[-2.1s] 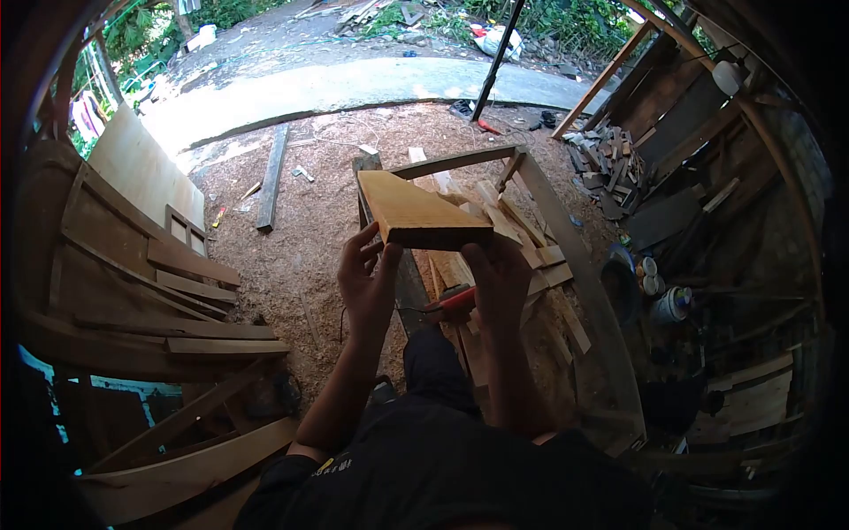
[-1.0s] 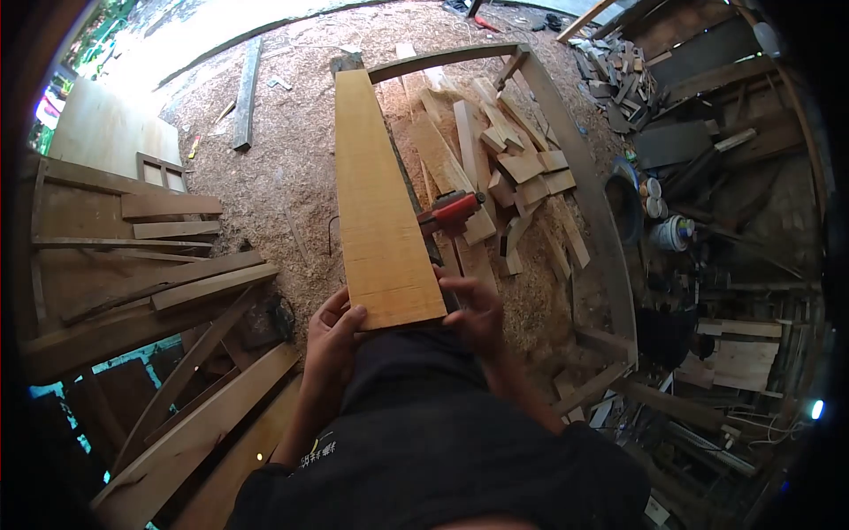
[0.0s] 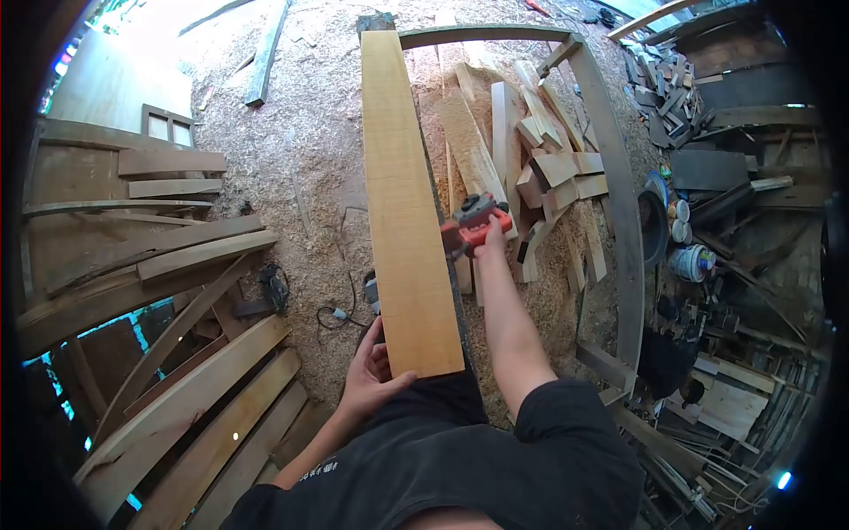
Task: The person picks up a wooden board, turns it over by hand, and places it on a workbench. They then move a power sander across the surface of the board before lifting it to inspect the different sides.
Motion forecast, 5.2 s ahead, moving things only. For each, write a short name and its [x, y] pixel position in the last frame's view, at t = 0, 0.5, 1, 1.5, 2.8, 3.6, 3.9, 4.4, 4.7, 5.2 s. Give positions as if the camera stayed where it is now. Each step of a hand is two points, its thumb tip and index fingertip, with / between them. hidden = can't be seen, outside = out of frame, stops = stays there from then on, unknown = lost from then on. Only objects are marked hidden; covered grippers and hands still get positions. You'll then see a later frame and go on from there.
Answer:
long yellow wooden board: [405, 205] [423, 230] [436, 244] [427, 217] [420, 204] [421, 202] [420, 203] [421, 213] [420, 210] [422, 218]
red electric planer: [476, 227] [493, 298] [493, 384] [488, 400] [493, 386] [491, 368] [497, 338] [497, 322] stops
black power cord: [348, 313] [348, 313] [438, 417] [446, 435] [447, 420] [446, 412] [448, 398] [451, 375] [446, 376] [438, 374]
left hand: [408, 370]/[378, 320] [425, 366]/[404, 320] [448, 353]/[431, 318] [440, 325]/[422, 302] [433, 336]/[462, 303] [445, 320]/[430, 285] [433, 296]/[409, 274] [428, 300]/[403, 283] [430, 301]/[408, 281] [432, 292]/[410, 271]
right hand: [487, 215]/[486, 221] [493, 311]/[495, 302] [498, 402]/[505, 389] [494, 418]/[499, 405] [501, 400]/[506, 388] [498, 381]/[503, 369] [505, 351]/[508, 340] [504, 317]/[507, 316] [504, 318]/[506, 316] [499, 322]/[503, 320]

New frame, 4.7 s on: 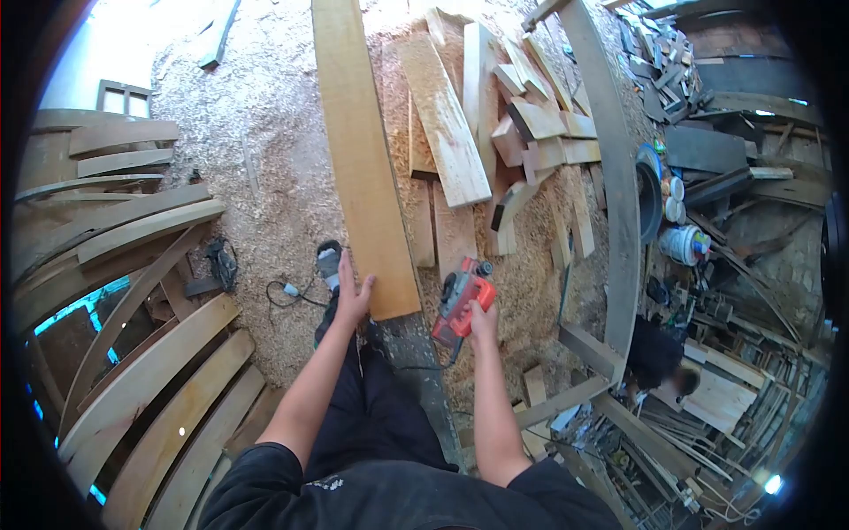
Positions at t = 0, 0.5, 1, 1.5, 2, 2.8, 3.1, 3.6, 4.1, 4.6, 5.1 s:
long yellow wooden board: [361, 159] [361, 170] [362, 173] [363, 175] [367, 166] [368, 179] [369, 179] [369, 182] [371, 192] [372, 177] [372, 177]
red electric planer: [464, 302] [464, 296] [469, 284] [464, 276] [469, 274] [469, 274] [469, 274] [469, 274] [469, 274] [463, 277] [465, 281]
right hand: [471, 299]/[473, 297] [465, 304]/[471, 302] [469, 287]/[472, 287] [464, 273]/[475, 263] [401, 267]/[412, 239] [402, 252]/[410, 223] [401, 254]/[411, 227] [405, 273]/[413, 250] [408, 278]/[418, 255] [460, 290]/[464, 288] [467, 278]/[467, 281]

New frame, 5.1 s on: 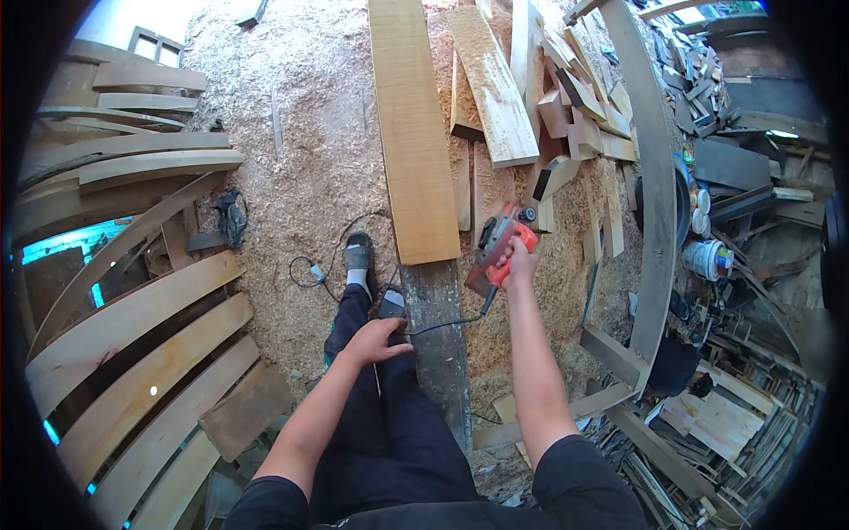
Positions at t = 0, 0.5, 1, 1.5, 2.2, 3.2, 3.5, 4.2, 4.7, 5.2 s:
red electric planer: [503, 249] [561, 263] [545, 318] [444, 348] [440, 355] [420, 300] [417, 279] [403, 200] [387, 135] [378, 84]
black power cord: [418, 333] [425, 364] [376, 362] [292, 446] outside [256, 371] [245, 318] [237, 176] [230, 115] [238, 29]
left hand: [412, 349]/[401, 331] [391, 352]/[381, 342] [277, 293]/[270, 299] [165, 377]/[169, 363] unknown
right hand: [511, 236]/[511, 240] [589, 306]/[581, 286] [561, 383]/[561, 354] [451, 379]/[450, 367] [433, 397]/[439, 389] [426, 315]/[417, 338] [421, 290]/[411, 315] [403, 185]/[388, 212] [384, 96]/[372, 128] [376, 38]/[369, 63]

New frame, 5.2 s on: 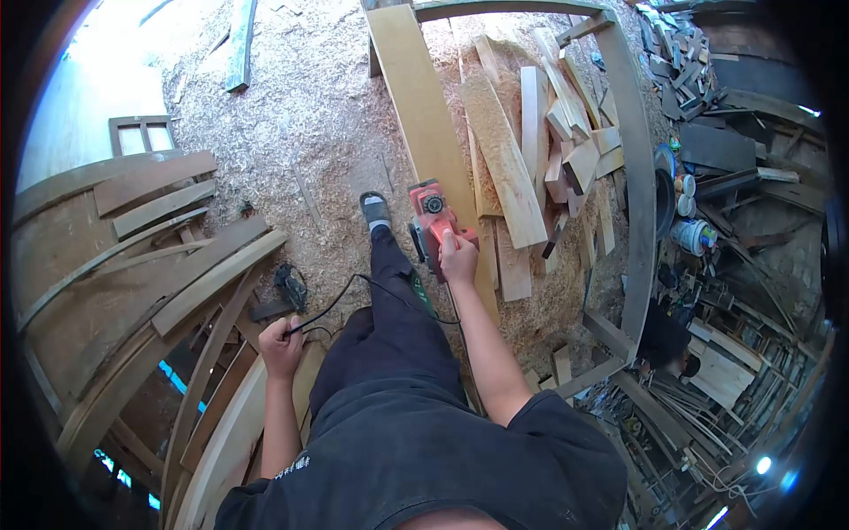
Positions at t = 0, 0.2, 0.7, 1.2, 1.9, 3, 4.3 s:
red electric planer: [435, 228] [429, 204] [414, 149] [399, 95] [379, 31] [410, 43] [512, 393]
black power cord: [356, 276] [352, 239] [322, 184] [299, 114] [280, 45] [261, 125] [411, 453]
left hand: [295, 317]/[284, 339] [285, 282]/[273, 305] [258, 219]/[242, 244] [246, 141]/[229, 164] [226, 67]/[209, 83] [164, 155]/[157, 186] [337, 459]/[330, 471]
right hand: [446, 232]/[440, 243] [440, 208]/[435, 219] [425, 149]/[421, 170] [410, 92]/[405, 115] [387, 26]/[383, 47] [428, 11]/[424, 32] [531, 378]/[521, 386]

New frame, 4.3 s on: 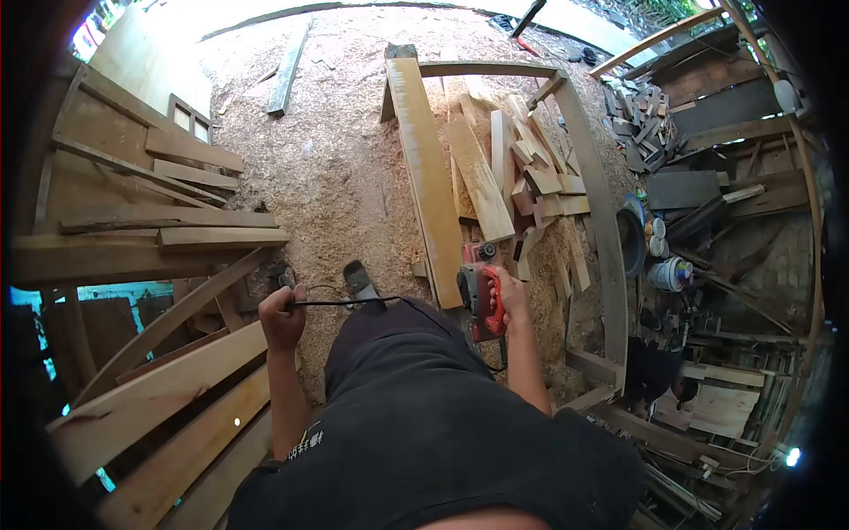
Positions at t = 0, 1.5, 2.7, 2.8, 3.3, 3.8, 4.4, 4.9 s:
red electric planer: [483, 290] [511, 349] [502, 345] [500, 342] [496, 337] [494, 335] [488, 325] [483, 304]
black power cord: [378, 299] [449, 374] [454, 369] [455, 366] [455, 360] [459, 354] [457, 344] [454, 318]
left hand: [301, 286]/[287, 307] [381, 372]/[367, 390] [392, 379]/[379, 396] [394, 379]/[381, 395] [394, 380]/[381, 396] [401, 376]/[387, 392] [399, 366]/[387, 383] [402, 343]/[389, 358]
right hand: [498, 267]/[491, 283] [516, 330]/[512, 341] [506, 330]/[501, 341] [505, 328]/[500, 339] [502, 324]/[497, 336] [502, 321]/[497, 337] [498, 316]/[493, 332] [494, 304]/[488, 318]

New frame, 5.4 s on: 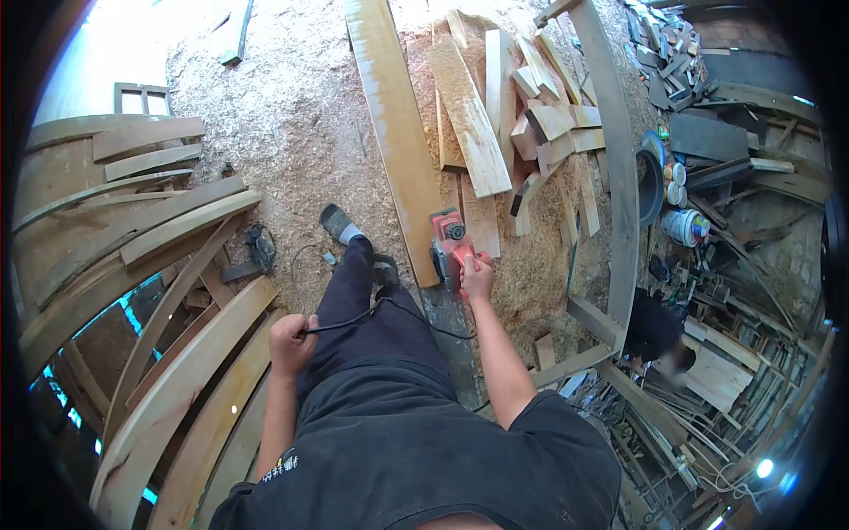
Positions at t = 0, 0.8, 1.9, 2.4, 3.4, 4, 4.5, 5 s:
red electric planer: [455, 250] [424, 138] [390, 24] outside outside [414, 87] [431, 208] [462, 342]
black power cord: [382, 301] [345, 134] outside outside outside [230, 106] [271, 264] [361, 393]
left hand: [314, 317]/[298, 335] [263, 142]/[240, 155] [249, 1]/[230, 6] outside [202, 2]/[186, 14] [114, 137]/[111, 166] [179, 278]/[178, 308] [266, 384]/[259, 400]
right hand: [467, 253]/[461, 269] [440, 134]/[436, 155] [402, 19]/[399, 36] outside outside [438, 54]/[422, 74] [454, 171]/[446, 197] [478, 319]/[470, 334]

